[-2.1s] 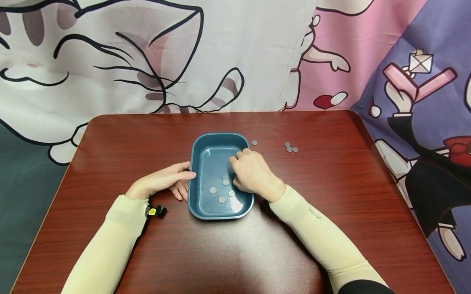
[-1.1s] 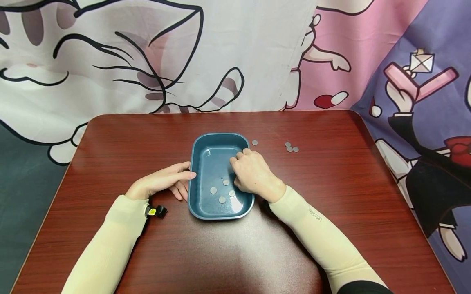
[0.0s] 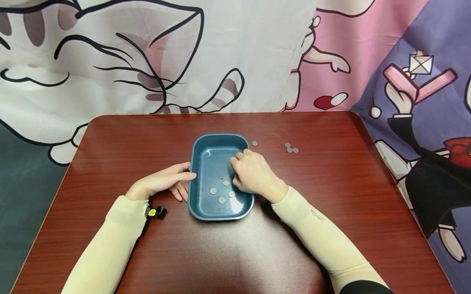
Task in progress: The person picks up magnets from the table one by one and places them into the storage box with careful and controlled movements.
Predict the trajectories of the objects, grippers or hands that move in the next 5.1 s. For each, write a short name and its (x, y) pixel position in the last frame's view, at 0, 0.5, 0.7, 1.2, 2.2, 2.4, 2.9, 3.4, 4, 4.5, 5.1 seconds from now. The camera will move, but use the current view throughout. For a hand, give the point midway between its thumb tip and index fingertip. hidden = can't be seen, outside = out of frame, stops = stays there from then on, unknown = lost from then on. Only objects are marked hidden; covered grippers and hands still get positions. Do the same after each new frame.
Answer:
small round gray magnet: (287, 145) (287, 145) (287, 145) (287, 145) (287, 145) (287, 145) (287, 145) (287, 145) (287, 145) (287, 147) (279, 159)
small round gray magnet: (289, 150) (289, 150) (289, 150) (289, 150) (289, 150) (289, 150) (289, 150) (289, 150) (289, 150) (287, 153) (280, 164)
right hand: (237, 172) (237, 173) (238, 174) (241, 175) (255, 159) (262, 154) (281, 151) (294, 148) (295, 151) (295, 155) (286, 164)

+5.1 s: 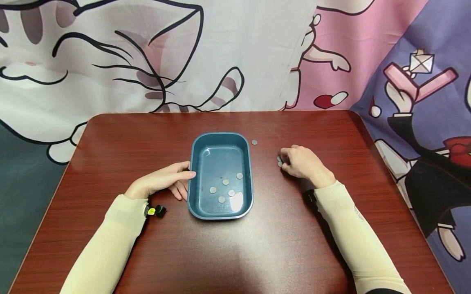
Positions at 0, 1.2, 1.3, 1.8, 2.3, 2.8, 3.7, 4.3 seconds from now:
left hand: (196, 173) (196, 173) (196, 173) (196, 174) (196, 173) (195, 173) (196, 177) (195, 182)
right hand: (286, 163) (279, 184) (276, 184) (263, 172) (244, 167) (227, 166) (224, 170) (225, 174)

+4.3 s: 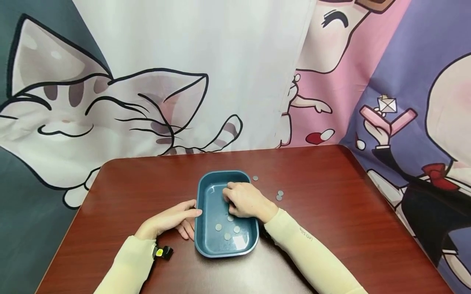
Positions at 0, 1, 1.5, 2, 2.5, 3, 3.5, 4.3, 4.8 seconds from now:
right hand: (229, 204) (231, 205) (231, 205) (231, 204) (229, 204) (228, 204) (231, 202) (251, 192) (269, 193)

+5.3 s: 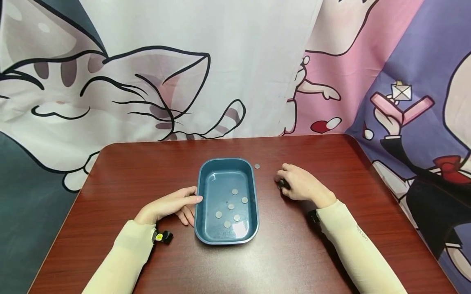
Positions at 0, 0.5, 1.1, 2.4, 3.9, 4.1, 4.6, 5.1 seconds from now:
right hand: (280, 186) (284, 189) (285, 189) (300, 209) (249, 189) (239, 190) (220, 191) (220, 192)

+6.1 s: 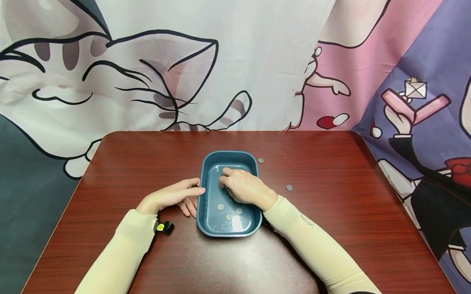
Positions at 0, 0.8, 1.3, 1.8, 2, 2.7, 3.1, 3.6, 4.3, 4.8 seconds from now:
right hand: (224, 188) (223, 190) (221, 188) (224, 190) (225, 192) (249, 184) (263, 183) (273, 183) (288, 187) (290, 188)

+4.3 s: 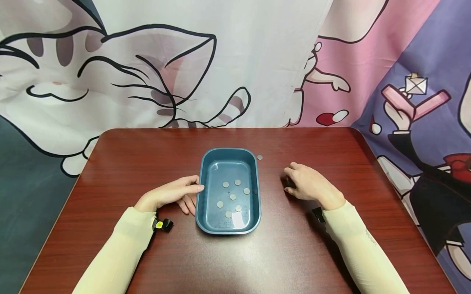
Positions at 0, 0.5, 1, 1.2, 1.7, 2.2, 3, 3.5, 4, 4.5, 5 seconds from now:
right hand: (287, 184) (289, 185) (290, 187) (289, 189) (284, 192) (281, 191) (273, 191) (265, 189) (249, 189) (225, 196) (214, 193)

